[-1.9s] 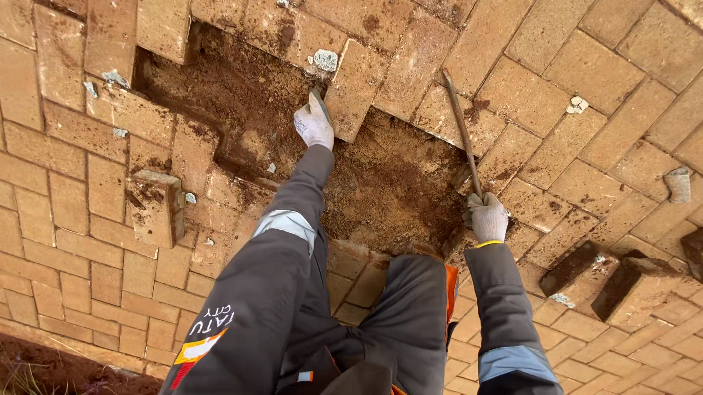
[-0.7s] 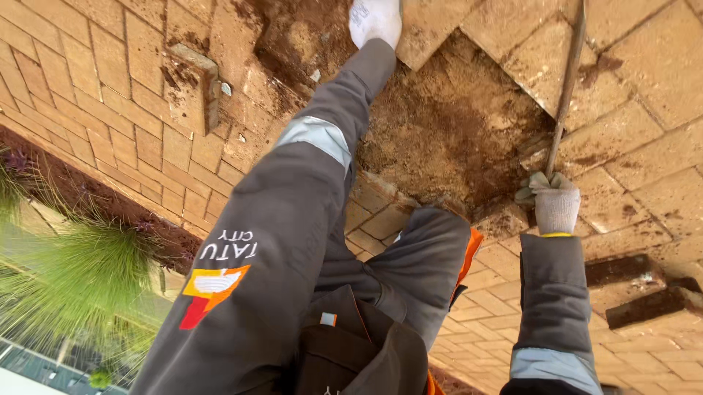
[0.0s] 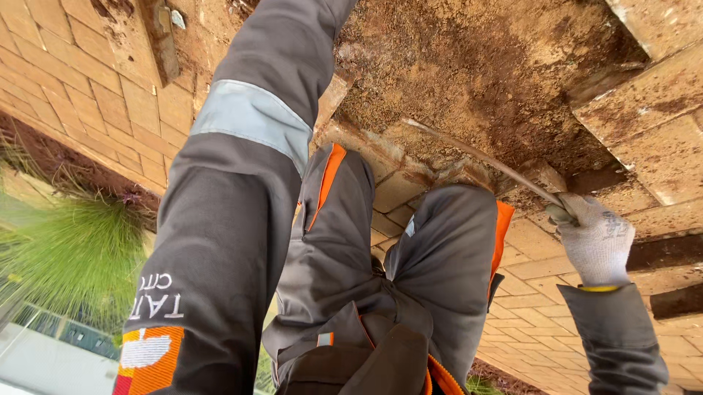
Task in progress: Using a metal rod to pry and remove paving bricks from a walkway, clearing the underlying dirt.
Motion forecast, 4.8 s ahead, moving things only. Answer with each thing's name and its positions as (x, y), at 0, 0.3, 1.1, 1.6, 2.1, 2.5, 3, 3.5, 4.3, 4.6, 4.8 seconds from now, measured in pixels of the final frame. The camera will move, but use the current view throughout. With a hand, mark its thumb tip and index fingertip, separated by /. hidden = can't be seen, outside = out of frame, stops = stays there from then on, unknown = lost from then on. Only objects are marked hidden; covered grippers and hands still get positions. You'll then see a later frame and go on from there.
rusty metal pry rod: (491, 161) (512, 145) (430, 115) (369, 150) (447, 137) (407, 121) (404, 129) (403, 115) (405, 85) (388, 111) (414, 84)
right hand: (560, 213)/(557, 212) (568, 208)/(572, 218) (448, 127)/(452, 147) (380, 172)/(392, 193) (470, 159)/(487, 186) (420, 133)/(438, 156) (413, 152)/(431, 168) (409, 126)/(427, 150) (413, 96)/(434, 112) (397, 107)/(426, 125) (416, 105)/(435, 107)

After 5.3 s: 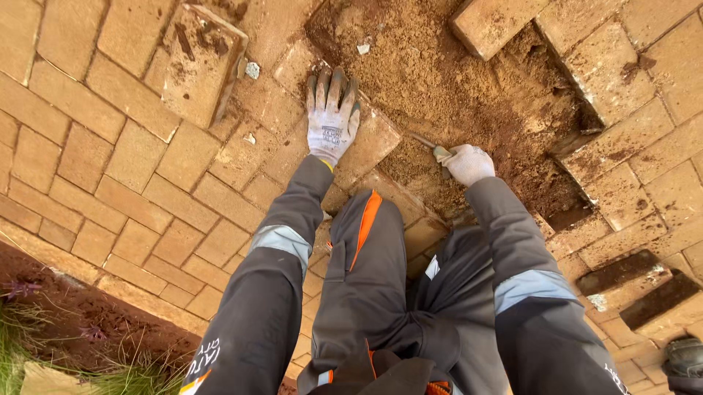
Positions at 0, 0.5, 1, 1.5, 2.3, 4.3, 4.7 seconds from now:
rusty metal pry rod: (429, 144) (426, 144) (429, 145) (477, 157) outside outside outside
left hand: (362, 106)/(359, 77) (362, 103)/(360, 72) (362, 104)/(359, 75) (361, 107)/(357, 74) (346, 97)/(344, 72) outside outside
right hand: (435, 152)/(442, 178) (434, 151)/(445, 176) (443, 159)/(451, 165) (516, 191)/(516, 200) outside/(415, 19) (398, 3)/(409, 32) outside/(406, 24)

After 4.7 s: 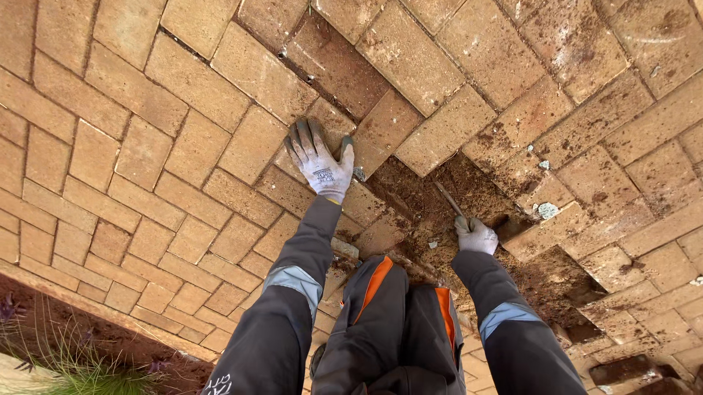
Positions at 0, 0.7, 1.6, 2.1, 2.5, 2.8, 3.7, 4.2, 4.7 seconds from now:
rusty metal pry rod: (451, 202) (461, 208) (414, 195) (424, 200) (417, 211) (469, 235) (471, 245) (457, 237) (459, 210)
left hand: (349, 143)/(313, 126) (360, 155)/(330, 134) (359, 187)/(338, 169) (358, 190)/(340, 171) (357, 191)/(336, 171) (357, 185)/(335, 168) (357, 186)/(331, 165) (362, 188)/(333, 170) (465, 219)/(466, 228)
right hand: (453, 220)/(467, 239) (479, 249)/(480, 262) (434, 218)/(447, 231) (454, 242)/(451, 262) (450, 261)/(442, 263) (487, 286)/(485, 293) (487, 303)/(481, 310) (451, 282)/(436, 286) (443, 258)/(436, 269)

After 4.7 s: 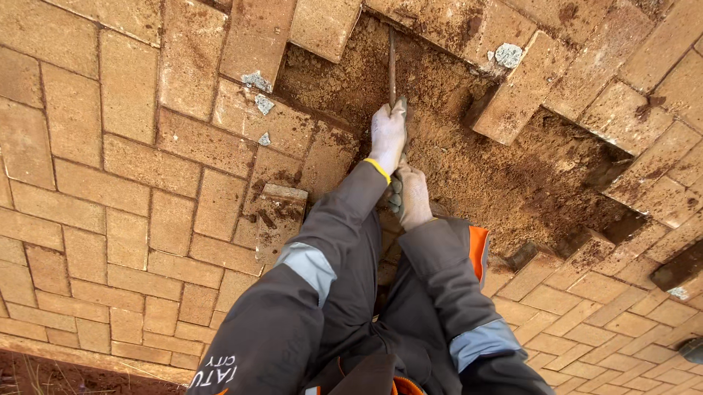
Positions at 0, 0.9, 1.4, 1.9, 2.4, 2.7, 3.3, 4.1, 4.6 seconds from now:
rusty metal pry rod: (392, 92) (410, 128) (385, 93) (374, 91) (388, 93) (389, 99) (398, 96) (423, 123) (496, 176)
left hand: (401, 99)/(409, 112) (398, 98)/(403, 102) (342, 88)/(340, 70) outside outside outside outside (415, 53)/(431, 34) (500, 106)/(456, 96)
right hand: (399, 164)/(394, 180) (446, 179)/(452, 188) (405, 127)/(398, 150) (397, 124)/(391, 164) (404, 115)/(413, 131) (401, 115)/(416, 139) (410, 113)/(418, 138) (450, 164)/(451, 185) (505, 225)/(500, 247)

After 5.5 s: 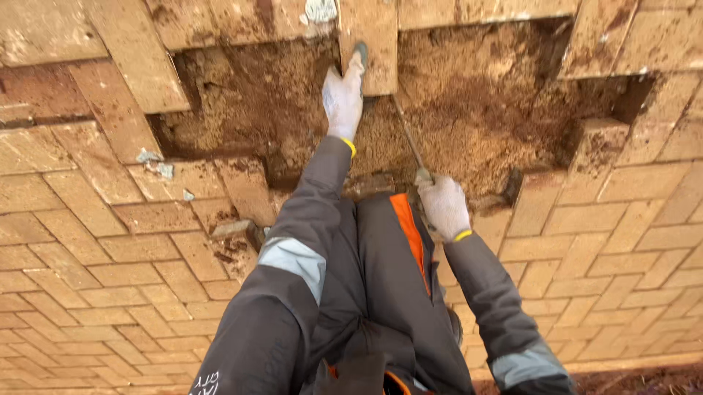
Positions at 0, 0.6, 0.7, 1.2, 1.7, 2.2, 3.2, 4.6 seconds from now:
rusty metal pry rod: (410, 137) (409, 135) (407, 137) (411, 121) (421, 114) (436, 110) (432, 91) (430, 95)
left hand: (361, 50)/(330, 63) (371, 56)/(341, 60) (369, 67)/(347, 73) (369, 67)/(336, 71) (365, 60)/(329, 64) (360, 56)/(328, 60) (360, 64)/(328, 65) (360, 65)/(327, 60)
right hand: (425, 171)/(431, 196) (421, 177)/(414, 189) (414, 186)/(411, 198) (424, 176)/(433, 199) (442, 174)/(440, 180) (455, 176)/(454, 204) (443, 165)/(442, 187) (442, 135)/(444, 154)

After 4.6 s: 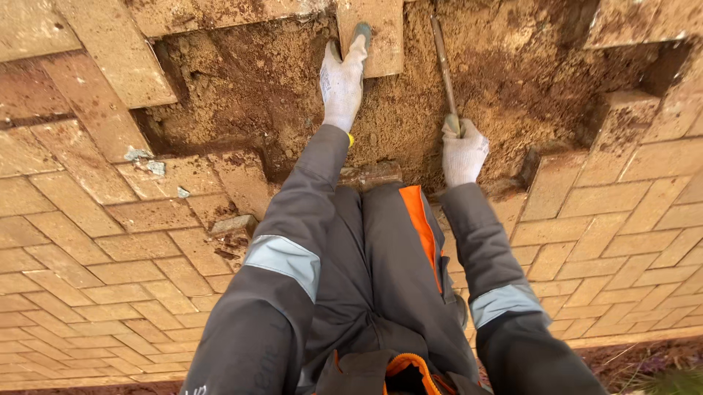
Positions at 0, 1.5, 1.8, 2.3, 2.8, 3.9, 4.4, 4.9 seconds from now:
rusty metal pry rod: (445, 70) (445, 72) (449, 71) (454, 59) (452, 66) (473, 47) (496, 70) (507, 7)
left hand: (368, 36)/(330, 33) (368, 34)/(333, 32) (369, 31)/(337, 31) (319, 11)/(313, 31) (319, 7)/(307, 23) outside/(308, 27) outside/(334, 14) outside/(321, 20)
right hand: (457, 116)/(459, 137) (454, 131)/(447, 148) (482, 115)/(487, 140) (473, 125)/(457, 141) (473, 120)/(462, 144) (499, 110)/(489, 144) (555, 90)/(579, 113) (566, 8)/(592, 24)

